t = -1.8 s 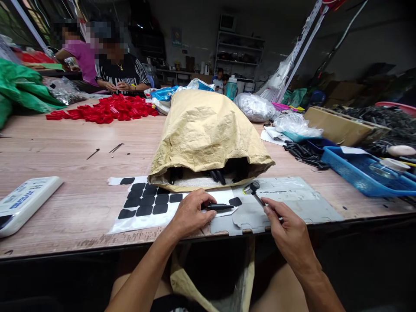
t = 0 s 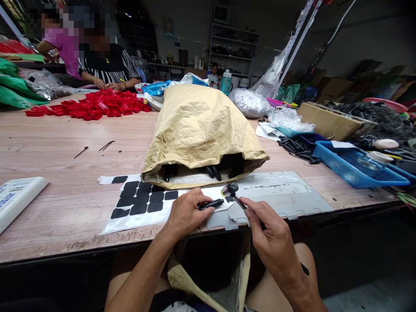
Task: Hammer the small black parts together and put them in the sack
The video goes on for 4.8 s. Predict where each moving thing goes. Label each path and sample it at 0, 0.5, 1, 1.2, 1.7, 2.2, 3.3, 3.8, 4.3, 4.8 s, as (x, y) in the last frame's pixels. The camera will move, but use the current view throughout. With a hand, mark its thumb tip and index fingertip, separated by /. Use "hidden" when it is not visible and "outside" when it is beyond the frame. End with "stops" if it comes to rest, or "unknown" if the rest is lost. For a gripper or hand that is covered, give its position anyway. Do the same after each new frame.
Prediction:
small mallet with black handle: (259, 222) (258, 224) (277, 212) (277, 207) (279, 209) stops
left hand: (212, 208)/(214, 203) (212, 208)/(215, 204) (212, 202)/(214, 203) (212, 202)/(214, 204) (213, 209)/(214, 209) (208, 208)/(213, 207) (212, 207)/(214, 208) (213, 210)/(215, 210) (211, 262)/(213, 249) (220, 271)/(224, 260)
right hand: (250, 213)/(241, 198) (249, 220)/(236, 201) (266, 201)/(257, 190) (265, 198)/(258, 190) (220, 211)/(222, 208) (216, 210)/(220, 212) (217, 217)/(222, 210) (219, 214)/(222, 213) (257, 192)/(258, 190) (256, 193)/(257, 190)

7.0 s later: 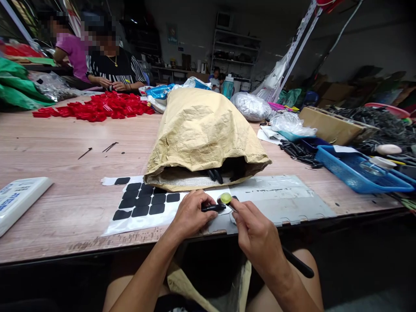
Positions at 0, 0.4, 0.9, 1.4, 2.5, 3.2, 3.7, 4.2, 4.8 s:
small mallet with black handle: (260, 230) (280, 216) (282, 212) stops
right hand: (241, 214)/(229, 197) (260, 202)/(250, 189) (257, 200)/(251, 190) (221, 217)/(227, 216) (251, 190)/(252, 195) (251, 190)/(252, 196) (251, 190)/(252, 195) (251, 190)/(252, 195) (254, 194)/(255, 194)

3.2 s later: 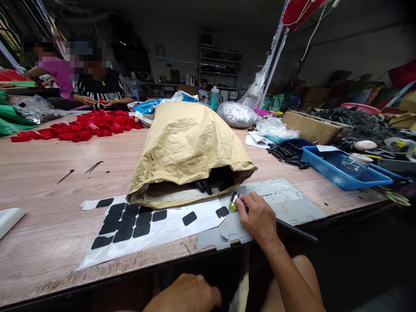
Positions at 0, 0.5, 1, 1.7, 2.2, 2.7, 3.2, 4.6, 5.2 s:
small mallet with black handle: (270, 218) (271, 218) (270, 219) (270, 219) (251, 232) (242, 232) (269, 220) (267, 216) (269, 214)
small black plastic part: hidden hidden (198, 211) (199, 218) (198, 218) (198, 216) (200, 216) (204, 221) hidden
right hand: (239, 200)/(242, 205) (239, 199)/(242, 204) (239, 200)/(242, 204) (243, 203)/(244, 203) (236, 221)/(230, 208) (231, 225)/(214, 211) (254, 213)/(241, 202) (235, 210)/(237, 205) (248, 204)/(249, 200)

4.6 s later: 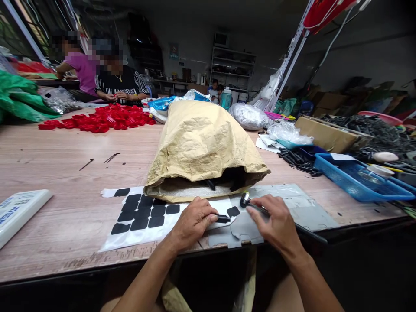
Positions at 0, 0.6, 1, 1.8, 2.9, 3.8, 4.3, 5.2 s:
small mallet with black handle: (281, 218) (281, 217) (280, 217) (282, 218) (261, 233) (267, 236) (280, 221) (280, 222)
right hand: (247, 210)/(249, 206) (258, 206)/(260, 202) (258, 206)/(259, 202) (259, 206)/(259, 202) (244, 222)/(238, 208) (251, 223)/(239, 206) (259, 210)/(252, 200) (214, 222)/(219, 224)

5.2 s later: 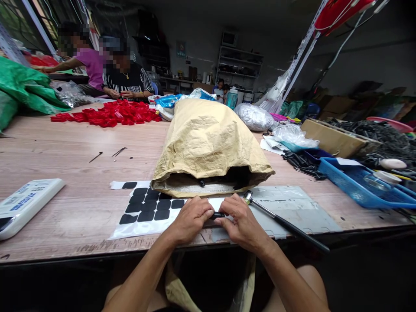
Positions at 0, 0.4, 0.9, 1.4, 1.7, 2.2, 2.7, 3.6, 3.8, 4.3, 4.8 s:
small mallet with black handle: (283, 222) (283, 221) (283, 222) (282, 221) (283, 221) (282, 221) (282, 220) (271, 228) (262, 234) (262, 237) (277, 230)
small black plastic part: (215, 215) (212, 213) (237, 296) hidden hidden hidden hidden hidden hidden hidden hidden
left hand: (214, 211)/(214, 219) (214, 211)/(216, 217) (234, 301)/(240, 296) (220, 268)/(221, 258) (229, 241)/(230, 253) (197, 182)/(204, 176) (204, 183)/(204, 180) (215, 218)/(215, 212) (214, 219)/(215, 214) (213, 217)/(216, 213) (215, 215)/(216, 213)
right hand: (217, 218)/(223, 220) (243, 210)/(241, 200) (259, 203)/(259, 203) (260, 204)/(259, 203) (260, 204)/(259, 202) (260, 204)/(258, 202) (259, 204)/(259, 203) (256, 216)/(255, 207) (248, 223)/(239, 205) (247, 227)/(234, 207) (262, 217)/(251, 201)

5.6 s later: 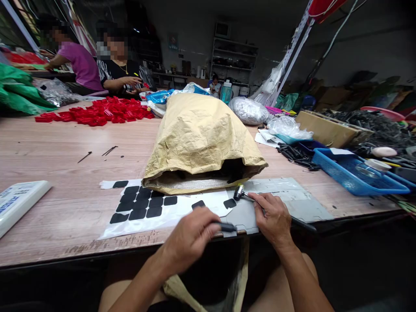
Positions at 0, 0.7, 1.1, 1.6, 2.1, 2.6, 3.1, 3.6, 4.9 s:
small mallet with black handle: (273, 209) (272, 209) (274, 209) (273, 210) (273, 209) (250, 226) (255, 228) (270, 215) (271, 214)
small black plastic part: hidden hidden hidden (211, 197) (208, 205) (208, 205) (208, 206) (208, 206) hidden
left hand: (220, 224)/(223, 229) (213, 287)/(219, 276) (181, 181)/(187, 181) (212, 200)/(209, 199) (211, 210)/(211, 205) stops
right hand: (259, 203)/(249, 193) (258, 203)/(250, 193) (258, 203)/(250, 193) (258, 202)/(250, 194) (257, 202)/(250, 193) (237, 217)/(224, 202) (241, 218)/(228, 202) (254, 204)/(246, 195) (254, 204)/(249, 195)

